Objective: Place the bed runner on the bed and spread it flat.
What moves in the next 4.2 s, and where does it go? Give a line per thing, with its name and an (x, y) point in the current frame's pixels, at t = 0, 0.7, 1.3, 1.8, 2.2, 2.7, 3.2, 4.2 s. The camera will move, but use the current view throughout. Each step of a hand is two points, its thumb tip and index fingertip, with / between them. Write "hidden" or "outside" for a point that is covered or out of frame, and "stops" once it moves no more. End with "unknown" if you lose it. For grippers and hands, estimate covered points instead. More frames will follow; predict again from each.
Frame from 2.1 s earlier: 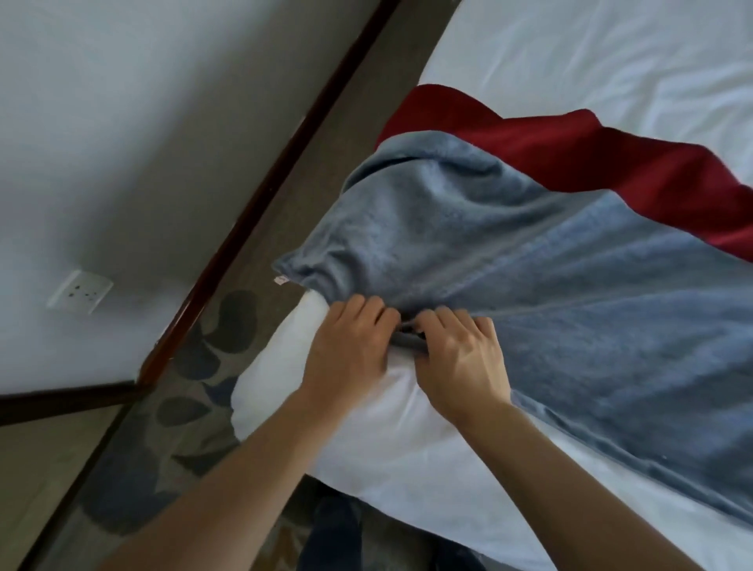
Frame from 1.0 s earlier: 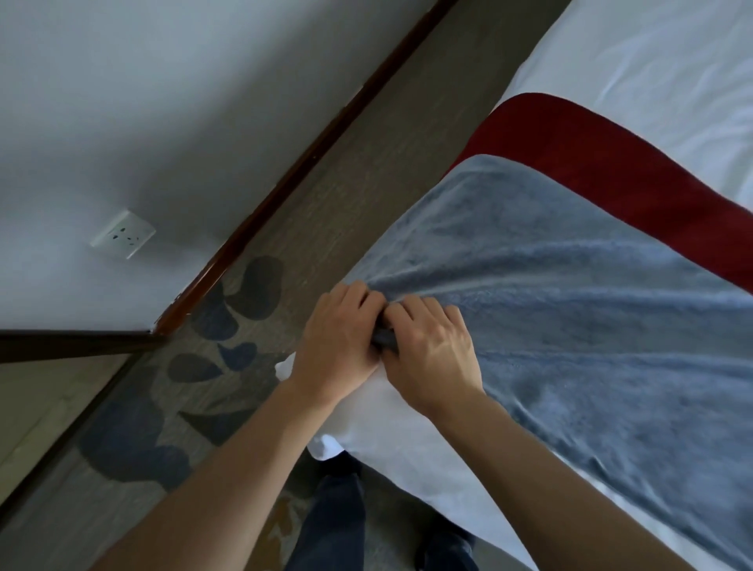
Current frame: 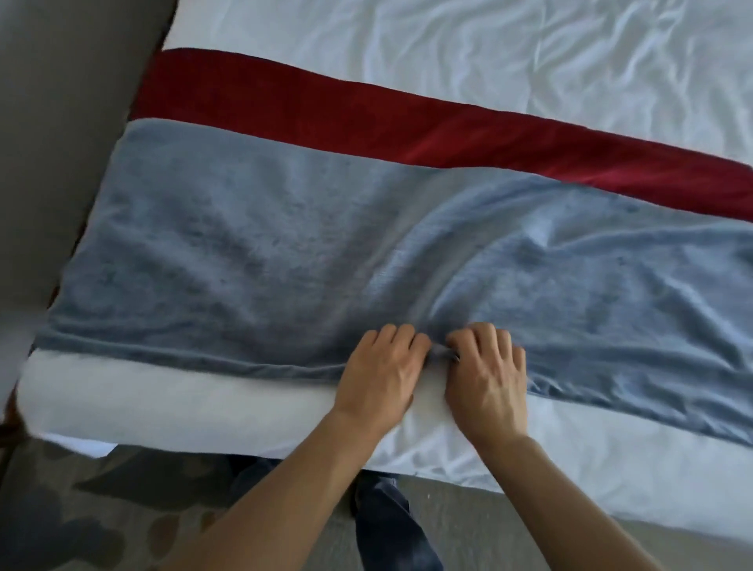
gray-blue bed runner with red stripe: (447, 241) (456, 257) (585, 296) (650, 313) (623, 305) (685, 306) outside (619, 309)
left hand: (398, 369)/(411, 362) (484, 397)/(504, 397) (606, 438)/(627, 436) (717, 460)/(740, 455) (739, 482)/outside outside outside (634, 391)/(617, 364)
right hand: (468, 360)/(458, 353) (576, 410)/(577, 386) (708, 461)/(708, 458) outside outside outside outside (657, 404)/(633, 371)

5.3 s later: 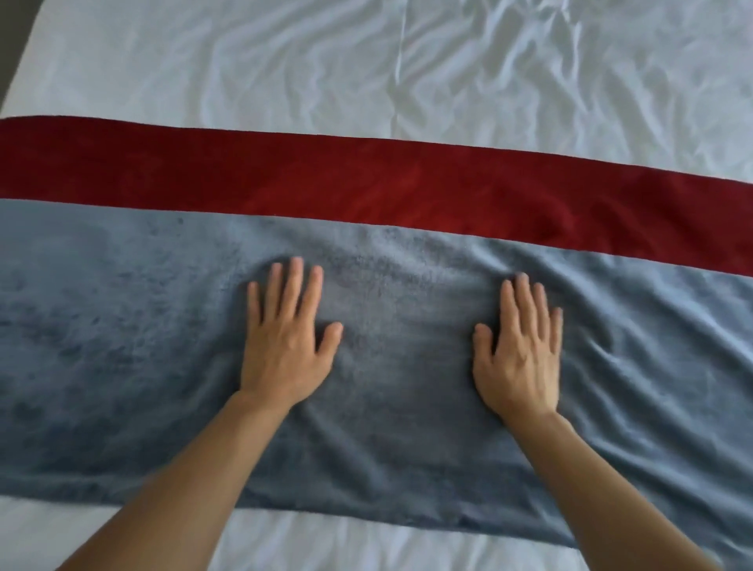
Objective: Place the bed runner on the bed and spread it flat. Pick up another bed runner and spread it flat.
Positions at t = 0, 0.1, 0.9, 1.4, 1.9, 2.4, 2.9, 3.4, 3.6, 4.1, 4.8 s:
gray-blue bed runner with red stripe: (382, 324) (377, 323) (564, 295) stops
left hand: (336, 323)/(316, 270) (378, 317)/(376, 265) (340, 255)/(321, 195) unknown
right hand: (481, 326)/(506, 284) (424, 315)/(429, 269) (428, 254)/(447, 206) unknown

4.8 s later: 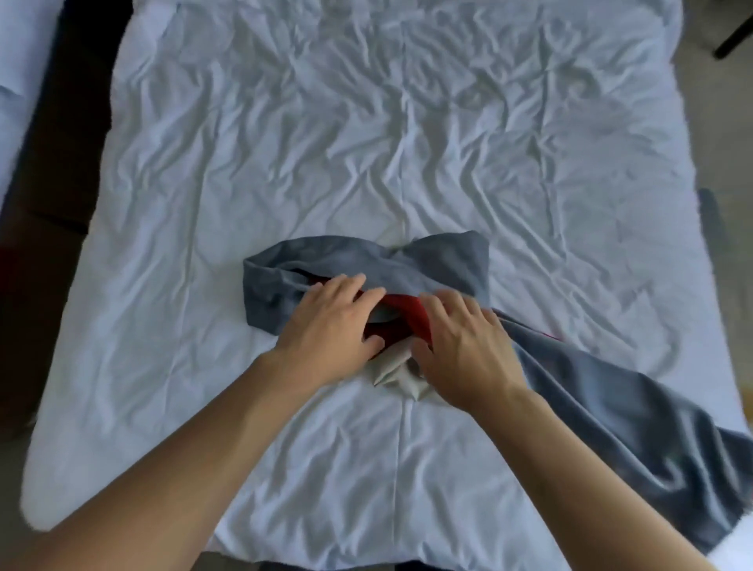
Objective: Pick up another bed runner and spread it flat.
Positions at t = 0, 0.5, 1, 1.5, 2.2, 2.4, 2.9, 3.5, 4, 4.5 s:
gray-blue bed runner with red stripe: (453, 312) (445, 303) (390, 276) (396, 278) (367, 289) (365, 290) (348, 291) (335, 297) (309, 299) (288, 298)
left hand: (384, 335)/(382, 282) (271, 288)/(287, 285) (171, 259)/(185, 252) (234, 273)/(237, 275) (293, 258)/(290, 266) (287, 258)/(286, 263) (199, 248)/(201, 241) (205, 269)/(193, 263) (113, 312)/(77, 319) (78, 358)/(81, 357)
right hand: (415, 338)/(421, 306) (357, 285)/(354, 286) (271, 241)/(275, 240) (280, 229)/(282, 227) (271, 223)/(265, 221) (270, 214)/(269, 215) (241, 274)/(256, 258) (272, 253)/(278, 260) (207, 289)/(219, 284) (123, 346)/(119, 336)

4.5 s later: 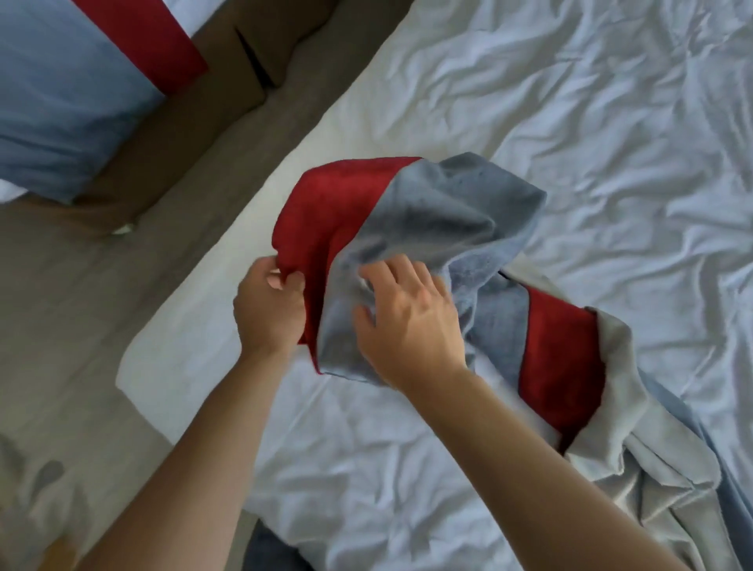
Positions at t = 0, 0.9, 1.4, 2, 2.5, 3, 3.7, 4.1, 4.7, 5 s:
gray-blue bed runner with red stripe: (494, 324) (347, 235) (347, 225) (348, 200) (348, 202) (372, 204) (460, 264) (491, 298) (513, 331) (518, 355)
left hand: (295, 271)/(291, 269) (208, 194)/(198, 202) (223, 208)/(221, 206) (220, 181)/(216, 182) (205, 199)/(202, 212) (192, 214)/(177, 204) (346, 221)/(352, 222) (424, 259)/(436, 235) (429, 266)/(434, 262) (507, 301)/(513, 282)
right hand: (373, 308)/(372, 291) (273, 157)/(275, 149) (298, 144)/(297, 148) (307, 128)/(305, 116) (222, 223)/(228, 225) (243, 205)/(251, 197) (485, 270)/(509, 250) (535, 285)/(528, 290) (541, 302)/(550, 289) (504, 329)/(516, 335)

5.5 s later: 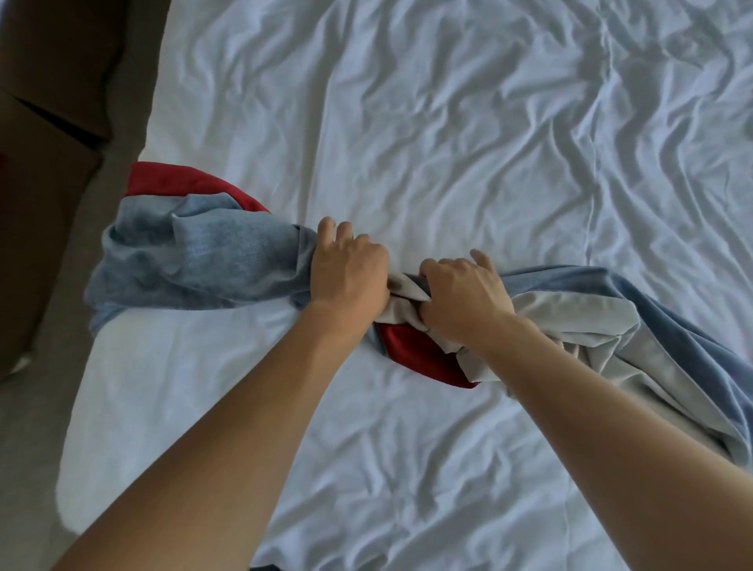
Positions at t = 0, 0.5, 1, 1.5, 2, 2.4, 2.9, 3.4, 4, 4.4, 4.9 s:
gray-blue bed runner with red stripe: (424, 306) (427, 244) (420, 289) (419, 283) (420, 262) (421, 285) (410, 342) (446, 355) (541, 377) (575, 385) (568, 409)
left hand: (371, 268)/(374, 276) (394, 231)/(396, 217) (368, 251)/(364, 242) (361, 202)/(372, 211) (375, 236)/(376, 223) (361, 329)/(367, 331) (340, 414)/(342, 411) (365, 440)/(377, 438) (622, 416)/(621, 361) (584, 456)/(589, 444) (637, 475)/(648, 467)
right hand: (427, 295)/(431, 289) (462, 228)/(460, 210) (416, 277)/(421, 252) (455, 251)/(447, 241) (409, 297)/(419, 289) (417, 337)/(422, 342) (422, 427)/(420, 430) (473, 458)/(470, 459) (546, 512)/(528, 493) (697, 439)/(702, 424) (722, 570)/(722, 568)

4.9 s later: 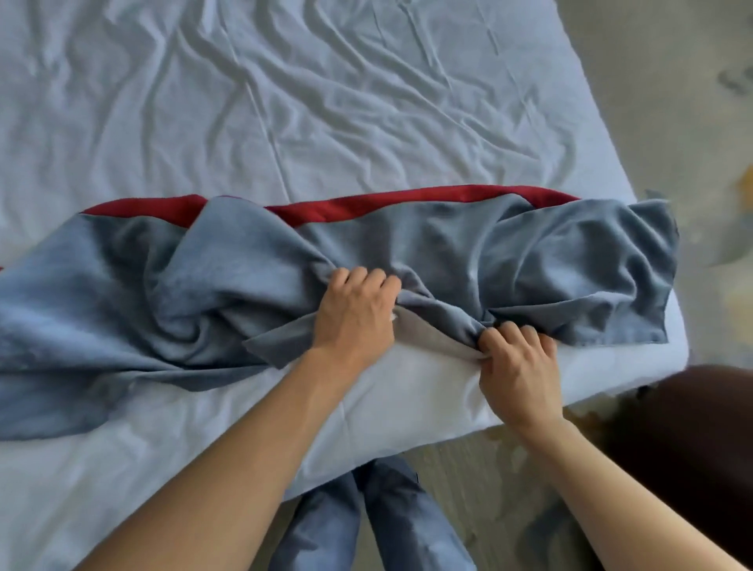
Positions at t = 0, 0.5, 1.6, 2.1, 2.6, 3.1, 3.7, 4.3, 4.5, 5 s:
gray-blue bed runner with red stripe: (306, 288) (398, 275) (545, 255) (572, 243) (579, 236) (594, 215) (578, 223) (472, 221) (438, 234) (435, 235)
left hand: (382, 315)/(383, 302) (574, 256)/(565, 243) (638, 195)/(624, 201) (630, 125)/(625, 124) (617, 122)/(612, 119) (627, 129)/(611, 118) (638, 112)/(632, 114) (488, 139)/(477, 133) (483, 135)/(475, 134) (477, 138)/(468, 140)
right hand: (499, 358)/(493, 355) (613, 286)/(613, 283) (660, 262)/(666, 256) (687, 250)/(686, 241) (689, 249)/(685, 236) (664, 204)/(655, 213) (640, 206)/(644, 214) (539, 105)/(531, 107) (507, 131)/(490, 123) (518, 132)/(500, 145)

